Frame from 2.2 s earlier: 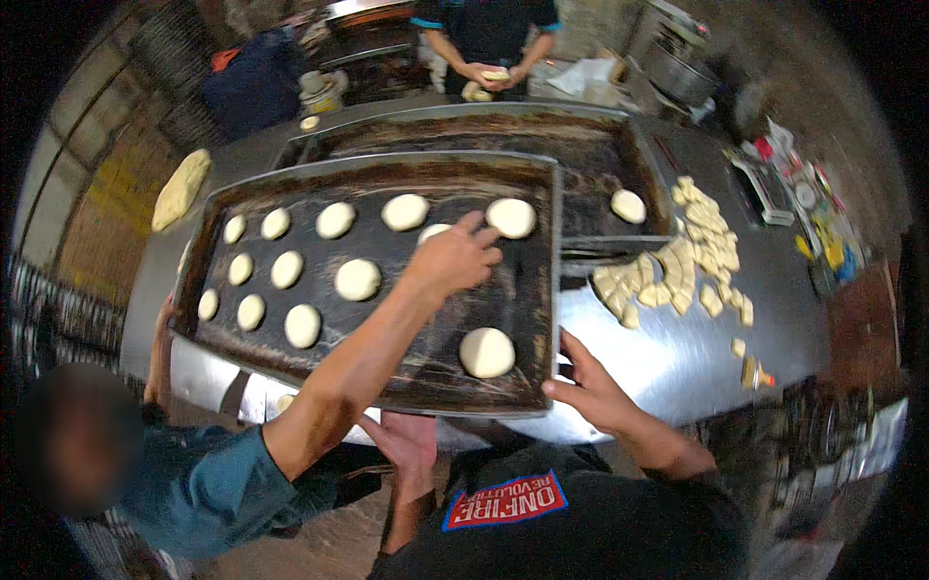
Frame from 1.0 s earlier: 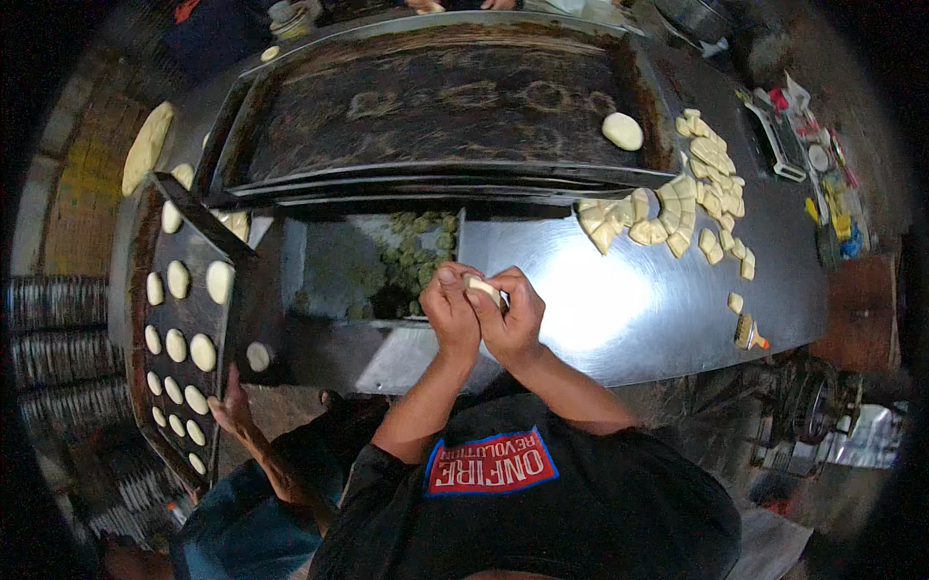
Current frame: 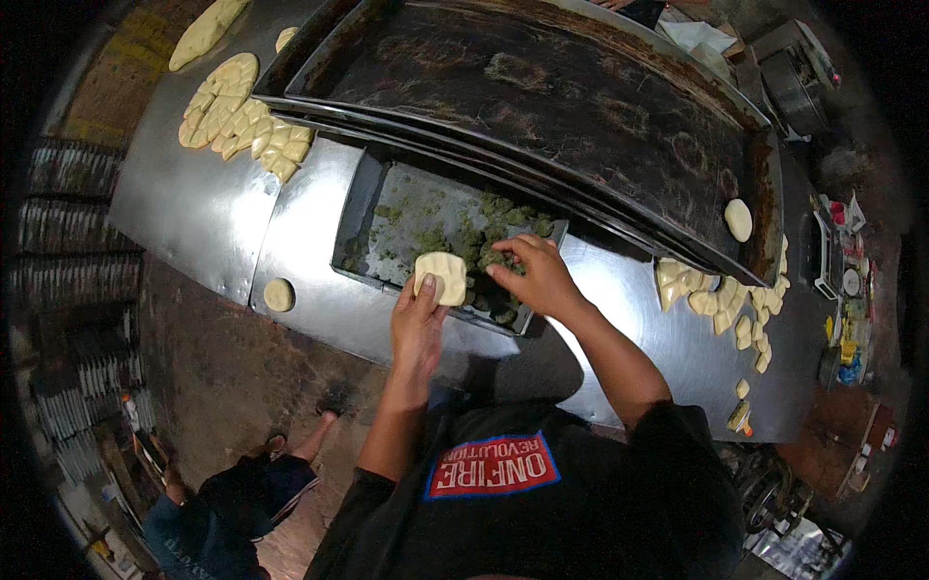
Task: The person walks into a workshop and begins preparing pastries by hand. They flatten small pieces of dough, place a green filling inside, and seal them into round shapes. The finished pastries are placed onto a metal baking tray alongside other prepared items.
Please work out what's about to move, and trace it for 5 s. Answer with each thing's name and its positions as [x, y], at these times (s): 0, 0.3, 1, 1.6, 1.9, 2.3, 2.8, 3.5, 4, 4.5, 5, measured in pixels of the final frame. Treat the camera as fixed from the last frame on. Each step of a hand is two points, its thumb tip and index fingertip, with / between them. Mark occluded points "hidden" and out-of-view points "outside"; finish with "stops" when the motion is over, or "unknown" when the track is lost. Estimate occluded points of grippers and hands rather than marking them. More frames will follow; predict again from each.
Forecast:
dough piece: [440, 278] [470, 283] [493, 297] [455, 301] [442, 321] [416, 317] [446, 304] [469, 305] [473, 322] [495, 403] [498, 439]
green filling ball: [495, 261] [475, 288] [483, 289] [488, 290] hidden hidden hidden hidden hidden hidden hidden
green filling ball: hidden hidden hidden hidden hidden [519, 227] [443, 306] [462, 299] hidden hidden hidden
left hand: [429, 276]/[433, 266] [462, 287]/[460, 264] [494, 300]/[484, 280] [442, 300]/[444, 284] [436, 315]/[433, 297] [405, 317]/[406, 300] [438, 311]/[433, 282] [442, 308]/[458, 290] [483, 340]/[441, 296] [457, 376]/[452, 353] [428, 371]/[477, 375]
right hand: [493, 273]/[499, 250] [492, 286]/[491, 258] [499, 344]/[497, 336] [501, 298]/[502, 277] [465, 317]/[466, 312] [513, 238]/[523, 225] [473, 309]/[472, 274] [482, 335]/[477, 326] [486, 327]/[494, 321] [509, 416]/[507, 390] [505, 437]/[516, 420]

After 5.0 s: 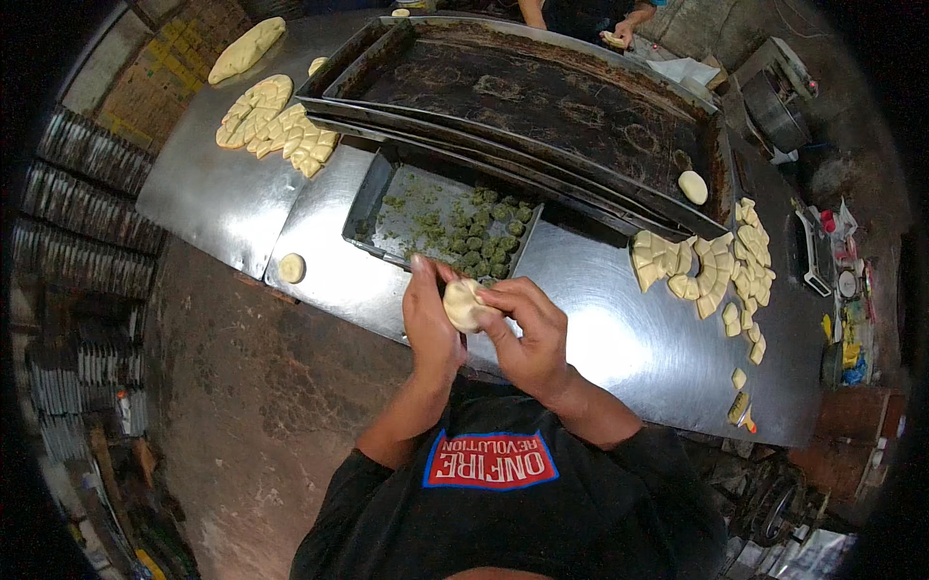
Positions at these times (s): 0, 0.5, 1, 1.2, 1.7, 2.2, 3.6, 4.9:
dough piece: [464, 304] [500, 302] [560, 323] [556, 323] [556, 331] [620, 155] stops
cluster of cut dough pieces: [655, 257] [655, 257] [655, 257] [655, 257] [655, 257] [655, 257] [654, 288] [557, 264]
left hand: [411, 262]/[452, 275] [478, 260]/[516, 274] [507, 304]/[511, 307] [495, 315]/[495, 313] [497, 325]/[499, 317] [526, 327]/[525, 325] [640, 269]/[627, 257] [541, 264]/[549, 265]
right hand: [474, 318]/[483, 298] [513, 316]/[509, 290] [563, 323]/[565, 323] [545, 271]/[552, 252] [559, 337]/[562, 316] [603, 195]/[604, 190] [661, 292]/[654, 286] [545, 305]/[556, 285]

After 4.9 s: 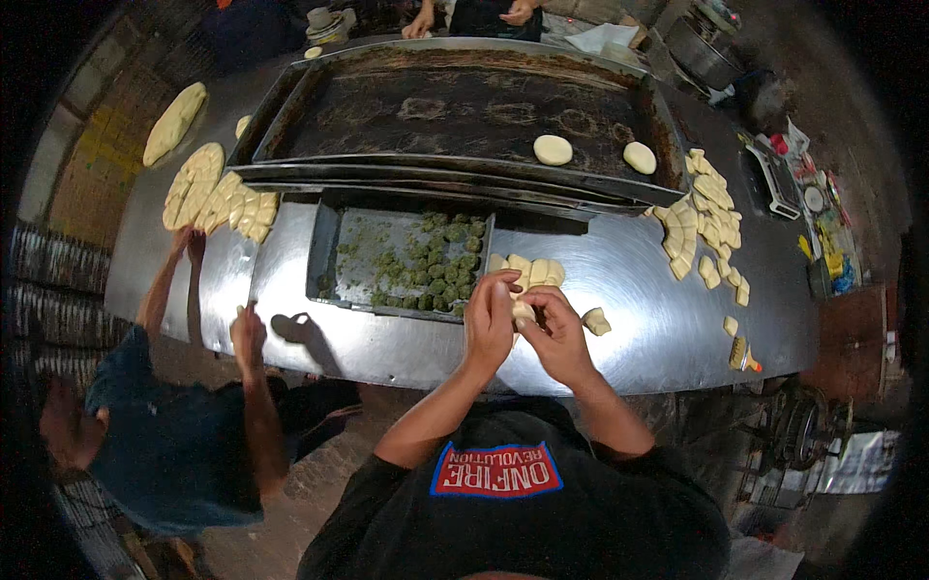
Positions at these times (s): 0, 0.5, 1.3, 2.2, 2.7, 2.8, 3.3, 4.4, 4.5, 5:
dough piece: [523, 312] [495, 289] [412, 287] [450, 272] [464, 268] [487, 267] [511, 347] [555, 341] stops
left hand: [503, 282]/[512, 279] [454, 255]/[486, 274] [380, 276]/[403, 264] [447, 276]/[459, 261] [510, 342]/[434, 278] [494, 338]/[442, 272] [472, 333]/[485, 327] [511, 328]/[515, 337] [485, 344]/[484, 347] [474, 344]/[471, 340]
right hand: [519, 320]/[524, 298] [492, 275]/[500, 277] [432, 281]/[429, 255] [473, 309]/[462, 290] [471, 303]/[483, 271] [488, 295]/[500, 265] [522, 352]/[514, 324] [558, 348]/[555, 345] [555, 333]/[554, 336] [541, 309]/[551, 281]

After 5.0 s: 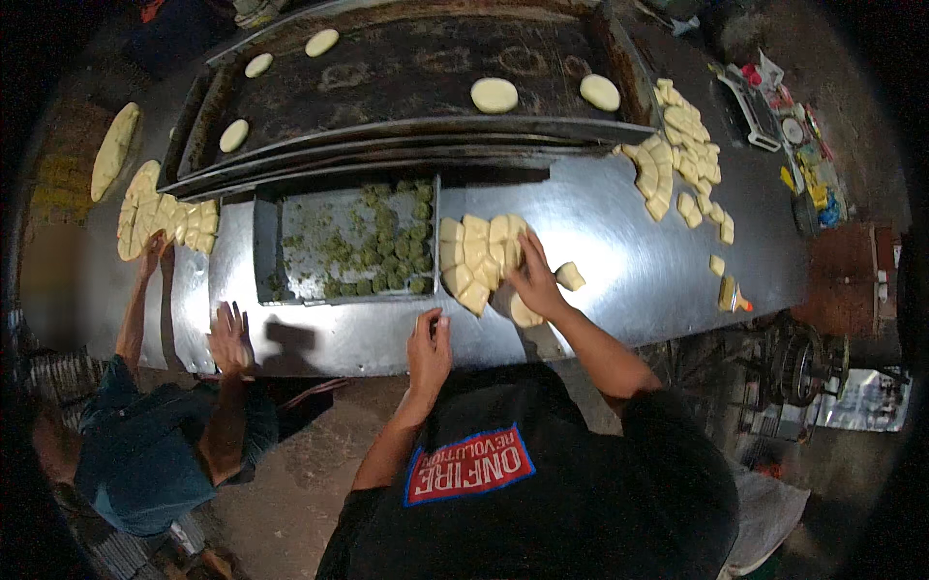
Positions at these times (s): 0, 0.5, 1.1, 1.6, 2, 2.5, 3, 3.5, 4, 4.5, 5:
dough piece: [525, 309] [417, 151] [404, 101] stops
dough piece: [570, 275] [570, 275] [512, 287] [429, 304] [416, 295] [397, 244] [374, 242] [353, 251] [349, 251] [388, 331] [385, 342]
green filling ball: hidden hidden hidden hidden hidden hidden [388, 212] [360, 255] [366, 276] [375, 302] [387, 338]
left hand: [440, 319]/[436, 314] [411, 318]/[408, 316] [416, 320]/[413, 316] [385, 283]/[413, 292] [372, 274]/[401, 285] [380, 267]/[377, 265] [372, 244]/[363, 240] [335, 259]/[349, 247] [375, 289]/[354, 261] [353, 310]/[370, 298] [311, 294]/[373, 288]
right hand: [508, 271]/[515, 239] [447, 158]/[437, 137] [558, 274]/[554, 244] [415, 315]/[434, 299] [395, 261]/[411, 276] [392, 227]/[397, 216] [385, 225]/[383, 209] [367, 255]/[363, 228] [370, 280]/[351, 253] [419, 347]/[384, 313] [412, 373]/[405, 345]

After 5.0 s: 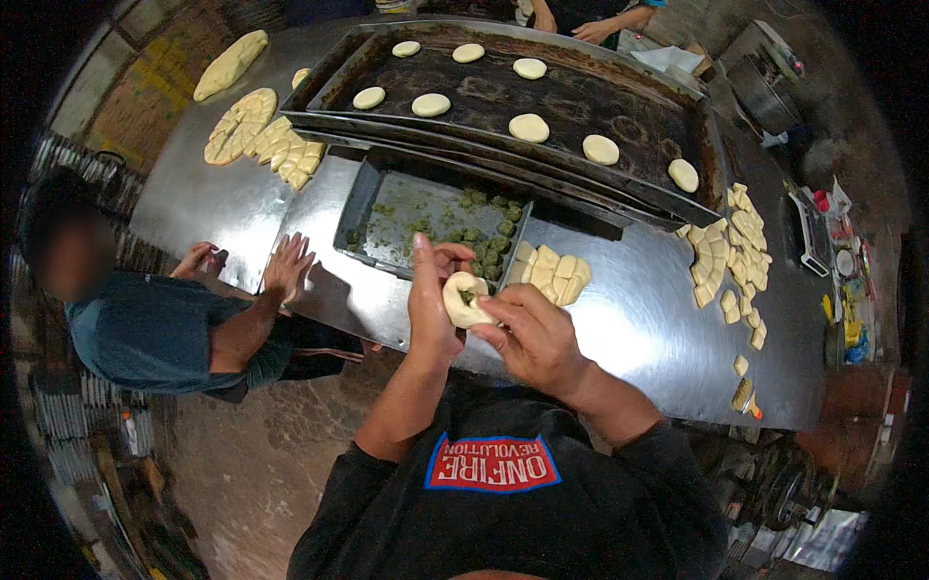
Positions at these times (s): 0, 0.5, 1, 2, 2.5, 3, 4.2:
dough piece: [466, 299] [519, 304] [581, 331] [640, 168] [643, 134] stops
dough piece: hidden hidden hidden hidden hidden [561, 246] [419, 258]
left hand: [415, 238]/[466, 257] [510, 262]/[549, 282] [492, 322]/[492, 327] [523, 273]/[528, 261] [528, 270]/[526, 261] [555, 233]/[553, 227] [390, 244]/[422, 237]
right hand: [479, 331]/[485, 304] [532, 324]/[526, 298] [589, 292]/[587, 284] [652, 176]/[651, 149] [649, 213]/[644, 202] [576, 267]/[589, 242] [461, 237]/[469, 228]

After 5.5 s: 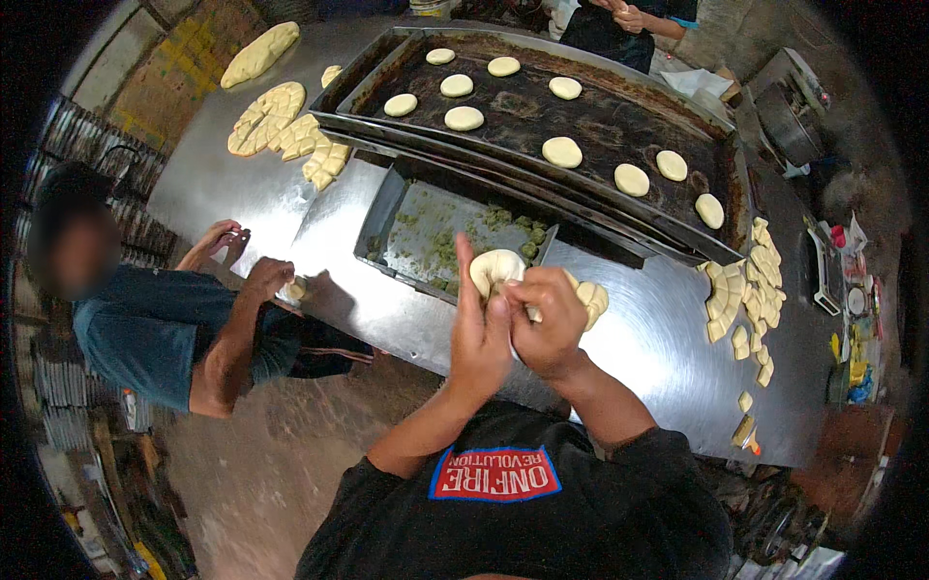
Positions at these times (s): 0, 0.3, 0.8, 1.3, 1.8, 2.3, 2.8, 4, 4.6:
dough piece: [496, 271] [545, 273] [537, 365] [554, 355] [597, 360] [589, 368] [583, 375] [609, 129] [609, 129]
dough piece: hidden hidden hidden hidden hidden [549, 297] hidden [484, 281] [452, 304]
left hand: [505, 292]/[465, 242] [515, 344]/[518, 271] [524, 326]/[531, 326] [540, 278]/[575, 311] [569, 332]/[565, 340] [539, 294]/[538, 281] [539, 303]/[538, 293] [440, 238]/[468, 268] [431, 286]/[447, 284]
right hand: [501, 299]/[512, 282] [549, 296]/[560, 281] [546, 368]/[551, 337] [567, 366]/[574, 342] [602, 366]/[602, 361] [568, 328]/[590, 305] [581, 385]/[586, 371] [507, 223]/[498, 272] [526, 237]/[526, 224]

